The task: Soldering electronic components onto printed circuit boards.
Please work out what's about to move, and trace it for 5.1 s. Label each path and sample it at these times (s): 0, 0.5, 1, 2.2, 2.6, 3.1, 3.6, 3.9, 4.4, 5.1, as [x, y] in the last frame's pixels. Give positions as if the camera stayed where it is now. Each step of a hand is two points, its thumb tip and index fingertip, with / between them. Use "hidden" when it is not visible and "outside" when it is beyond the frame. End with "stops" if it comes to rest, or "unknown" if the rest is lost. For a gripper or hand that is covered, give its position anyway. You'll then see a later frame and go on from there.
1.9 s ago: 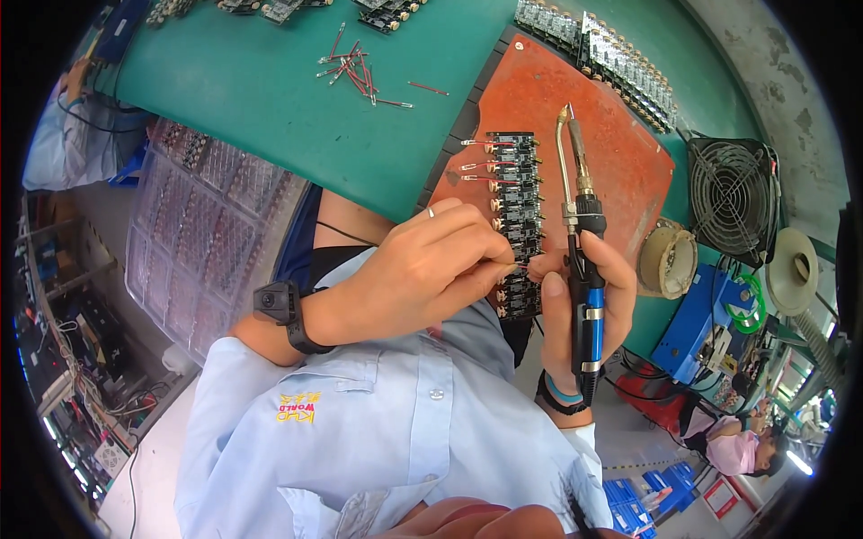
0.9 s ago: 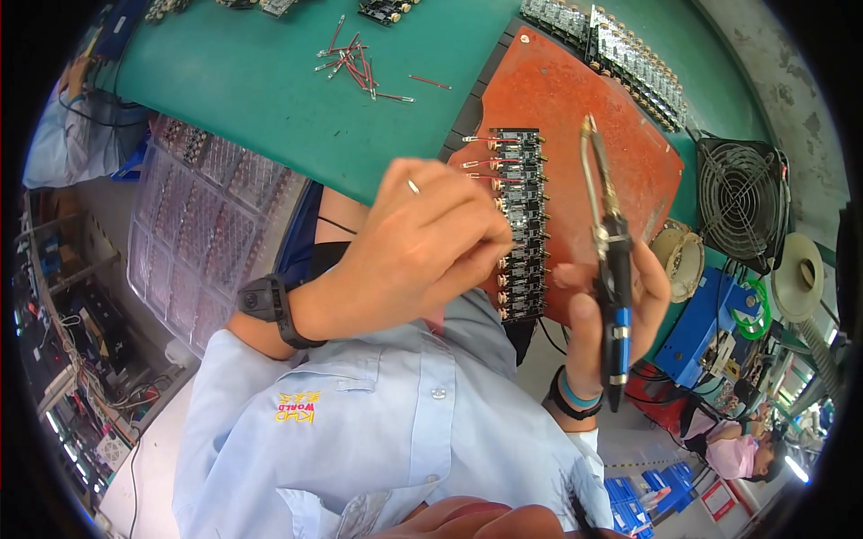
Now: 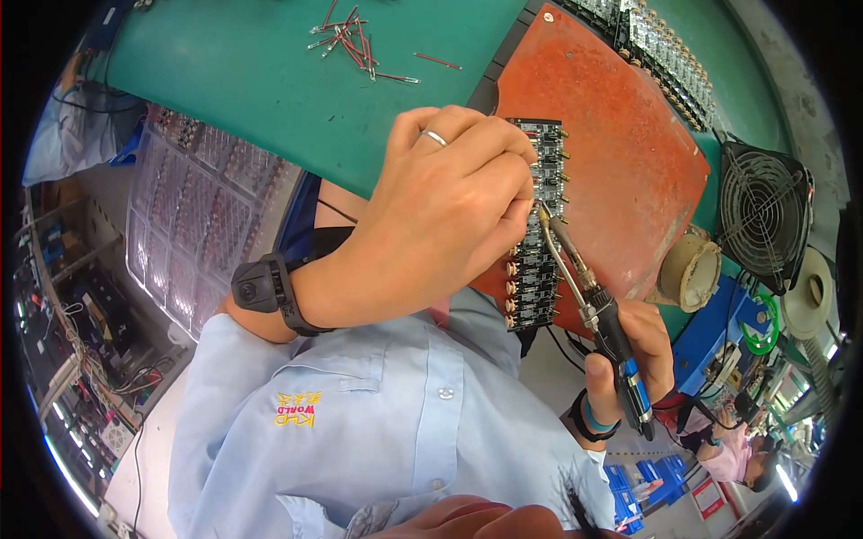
blue and black soldering iron: [603, 317] [609, 319] [642, 308] [643, 294] [637, 286] [641, 290] [609, 277] [640, 288] [629, 273] [661, 264]
red wire with LED: [533, 201] hidden hidden [500, 199] stops
red wire with LED: hidden hidden hidden hidden hidden [433, 62] [531, 271] [533, 276] [526, 281] [478, 237]
red wire with LED: hidden hidden hidden hidden hidden hidden [579, 319] [588, 321] [565, 312] [622, 277]
left hand: [509, 201]/[509, 197] [511, 201]/[511, 198] [512, 194]/[512, 191] [367, 145]/[353, 143] [405, 124]/[394, 115] [412, 96]/[413, 88] [503, 237]/[503, 225] [503, 236]/[500, 226] [500, 236]/[499, 223] [444, 216]/[448, 190]
right hand: [578, 360]/[622, 316] [577, 364]/[624, 315] [635, 369]/[664, 310] [637, 362]/[660, 272] [631, 347]/[656, 270] [632, 338]/[655, 265] [580, 315]/[611, 257] [587, 302]/[637, 265] [586, 295]/[632, 257] [638, 261]/[667, 238]

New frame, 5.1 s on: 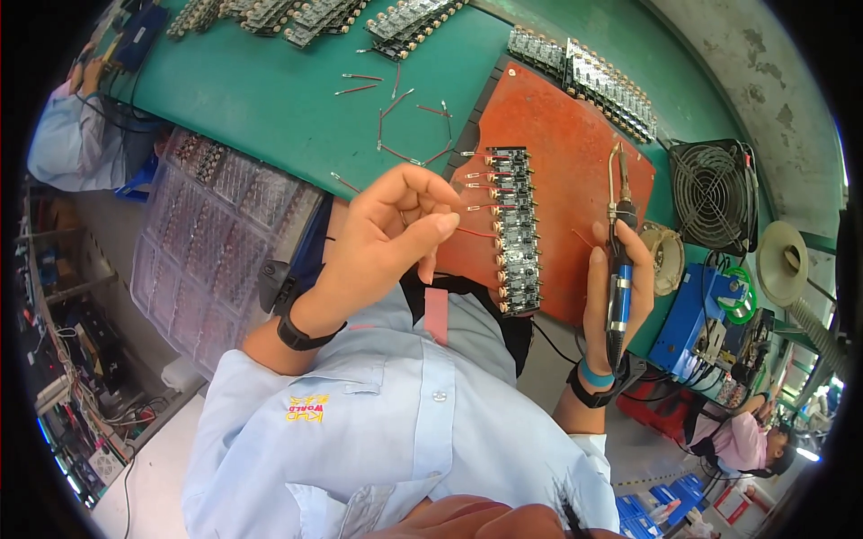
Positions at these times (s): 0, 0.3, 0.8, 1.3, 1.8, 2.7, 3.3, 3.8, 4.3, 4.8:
blue and black soldering iron: [622, 247] [623, 245] [597, 262] [572, 253] [572, 251] [570, 248] [566, 254] [556, 261] stops
red wire with LED: [472, 232] [483, 245] [511, 271] [522, 283] [521, 275] [522, 281] [520, 288] [517, 296] stops
left hand: [446, 216]/[448, 199] [467, 233]/[466, 221] [487, 261]/[487, 250] [496, 286]/[496, 280] [500, 283]/[498, 282] [502, 289]/[502, 281] [506, 296]/[498, 291] [500, 302]/[492, 302] [497, 314]/[491, 309] [501, 310]/[507, 300]
right hand: [603, 249]/[622, 225] [600, 245]/[620, 221] [564, 283]/[596, 249] [538, 283]/[568, 237] [533, 283]/[570, 238] [533, 285]/[569, 235] [530, 292]/[566, 243] [533, 295]/[551, 251] [532, 298]/[543, 262] [528, 304]/[552, 260]

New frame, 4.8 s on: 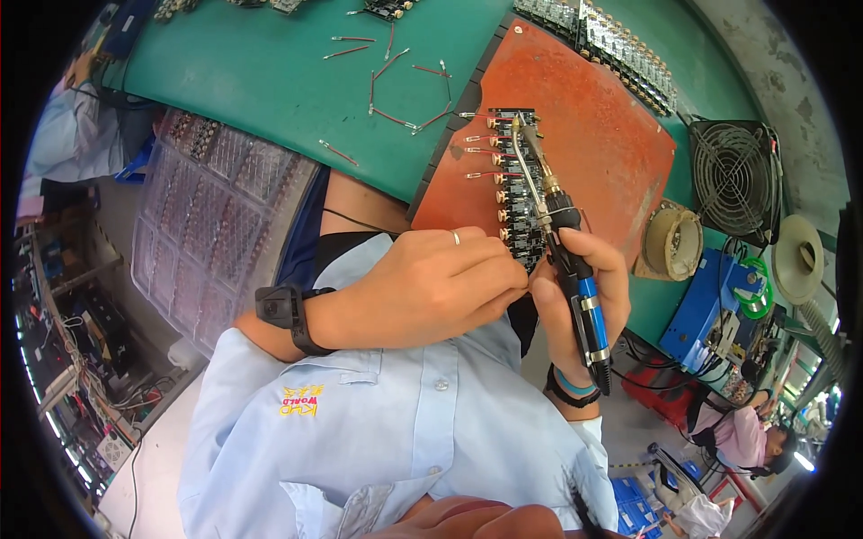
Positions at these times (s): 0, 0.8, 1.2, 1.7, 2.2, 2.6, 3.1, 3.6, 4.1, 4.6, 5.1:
blue and black soldering iron: [566, 243] [594, 237] [587, 237] [631, 301] [588, 295] [588, 296] [656, 291] [628, 250] [619, 250] [621, 257] [642, 270]
red wire with LED: [527, 282] [529, 257] [529, 265] [525, 228] [520, 194] hidden hidden hidden [497, 190] stops
red wire with LED: [590, 226] [590, 226] [590, 226] [590, 226] [590, 226] [590, 226] [590, 226] [590, 226] [588, 230] [586, 233] [593, 255]
left hand: [505, 290]/[511, 280] [502, 262]/[512, 252] [499, 265]/[508, 256] [500, 197]/[501, 193] [500, 194]/[500, 190] [500, 196]/[502, 190] [504, 195]/[505, 190] [481, 183]/[485, 174] [474, 235]/[480, 231] [519, 309]/[528, 302] [551, 290]/[555, 273]
right hand: [534, 284]/[563, 237] [562, 266]/[597, 223] [557, 270]/[594, 224] [624, 359]/[660, 298] [563, 333]/[606, 293] [562, 329]/[605, 290] [647, 337]/[673, 293] [599, 251]/[626, 230] [593, 247]/[621, 227] [593, 252]/[623, 235] [597, 270]/[646, 252]

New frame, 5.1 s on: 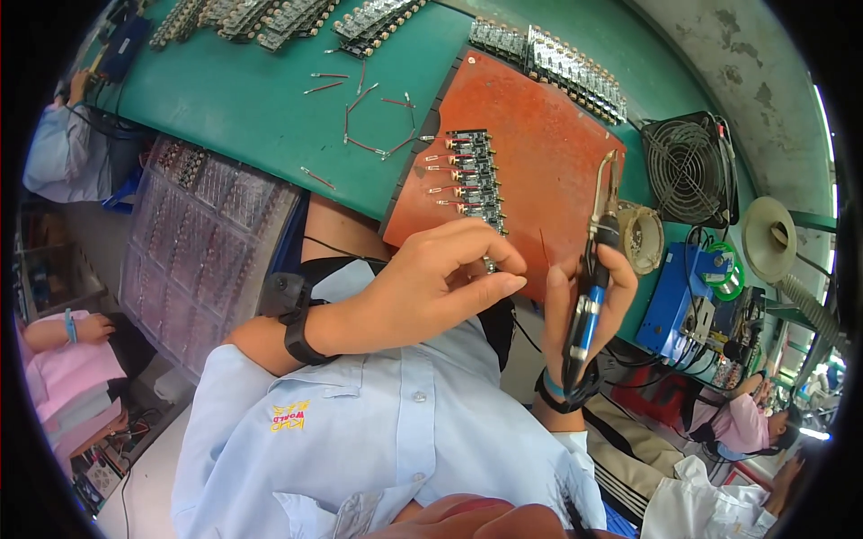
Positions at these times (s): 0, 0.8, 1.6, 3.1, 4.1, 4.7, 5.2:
blue and black soldering iron: [599, 263] [561, 244] [545, 241] [609, 261] [553, 307] [551, 305] [592, 289]
red wire with LED: [545, 249] [507, 265] [501, 278] [470, 235] [479, 219] hidden hidden
left hand: [511, 287]/[514, 272] [486, 278]/[486, 267] [461, 276]/[479, 269] [447, 238]/[449, 232] [460, 224]/[460, 220] [460, 225]/[462, 220] [463, 226]/[466, 216]
right hand: [556, 269]/[600, 245] [517, 274]/[560, 220] [512, 281]/[544, 217] [585, 293]/[624, 244] [538, 348]/[572, 305] [535, 343]/[571, 301] [591, 335]/[613, 284]

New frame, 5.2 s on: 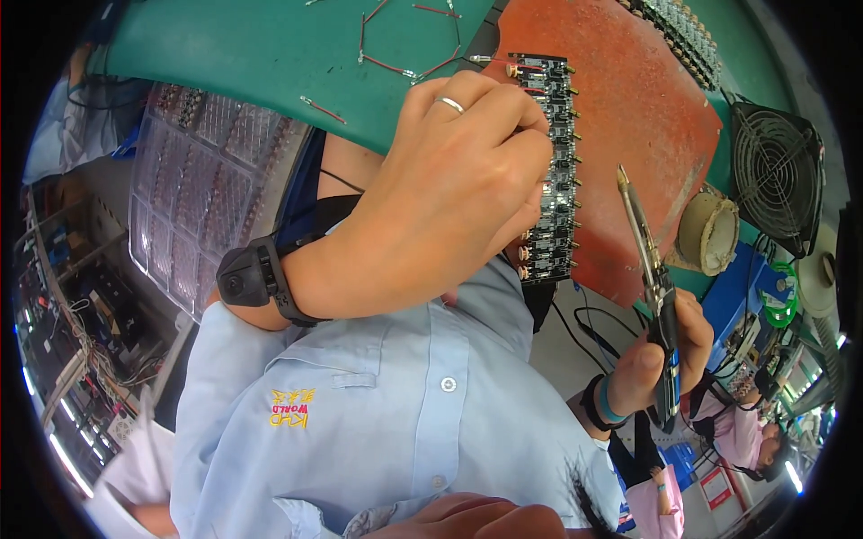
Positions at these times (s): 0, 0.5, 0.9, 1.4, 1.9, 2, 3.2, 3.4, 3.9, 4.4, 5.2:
blue and black soldering iron: [661, 299] [673, 244] [684, 235] [630, 236] [624, 250] [638, 249] [610, 232] [643, 243] [629, 242] [643, 248] [620, 299]
black circuit board strip: [557, 167] [546, 148] [556, 140] stops
red wire with LED: [322, 109] [322, 109] [381, 145] [472, 208] [559, 278] [561, 263] [555, 270] [546, 256] [549, 258] [542, 238] [547, 178]
left hand: [517, 187]/[525, 175] [527, 204]/[555, 120] [358, 128]/[347, 102] [484, 230]/[490, 219] [533, 284]/[549, 276] [530, 270]/[539, 260] [522, 269]/[539, 268] [517, 259]/[526, 253] [522, 257]/[524, 254] [513, 242]/[520, 239] [527, 176]/[528, 172]
right hand: [648, 360]/[683, 295] [674, 298]/[691, 242] [688, 273]/[699, 229] [588, 280]/[633, 233] [575, 273]/[626, 244] [584, 275]/[635, 245] [569, 277]/[614, 228] [595, 281]/[647, 237] [581, 287]/[632, 245] [601, 300]/[653, 239] [599, 347]/[644, 301]

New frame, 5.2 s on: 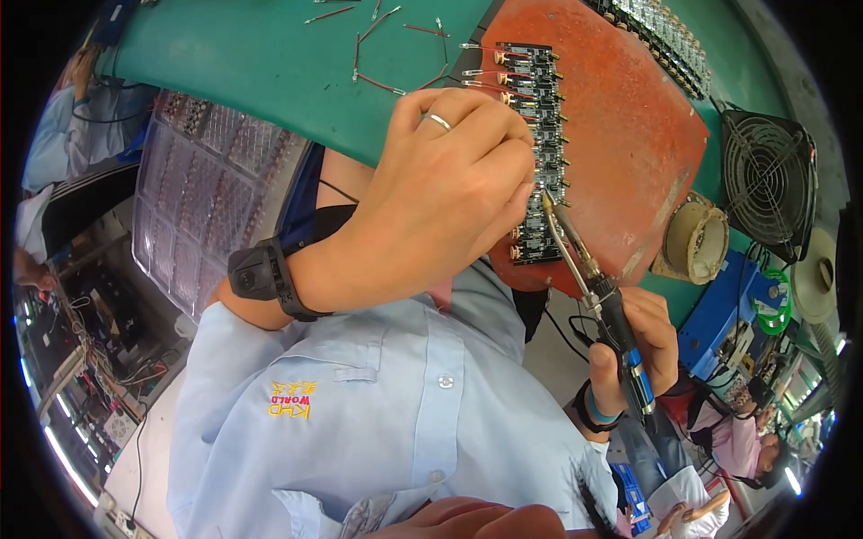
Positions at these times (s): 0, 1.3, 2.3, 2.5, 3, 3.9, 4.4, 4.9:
blue and black soldering iron: [605, 305] [667, 262] [652, 314] [633, 296] [628, 291] [703, 283] [679, 258] [627, 244]
black circuit board strip: [541, 151] [541, 151] [541, 151] [541, 151] [541, 151] [542, 137] [532, 128] [532, 128]
red wire with LED: [534, 187] hidden hidden hidden hidden hidden [498, 160] [498, 160]
red wire with LED: [356, 57] [356, 57] [356, 57] [356, 57] [356, 57] [356, 57] [351, 46] [559, 282]
left hand: [510, 185]/[511, 181] [518, 184]/[516, 182] [510, 183]/[511, 180] [510, 183]/[511, 179] [512, 181]/[510, 179] [524, 180]/[521, 140] [345, 53]/[331, 52] [523, 270]/[537, 261]
right hand: [585, 353]/[630, 307] [670, 313]/[674, 258] [669, 367]/[675, 309] [642, 341]/[648, 291] [637, 330]/[642, 286] [703, 353]/[709, 301] [693, 319]/[699, 258] [587, 289]/[629, 235]

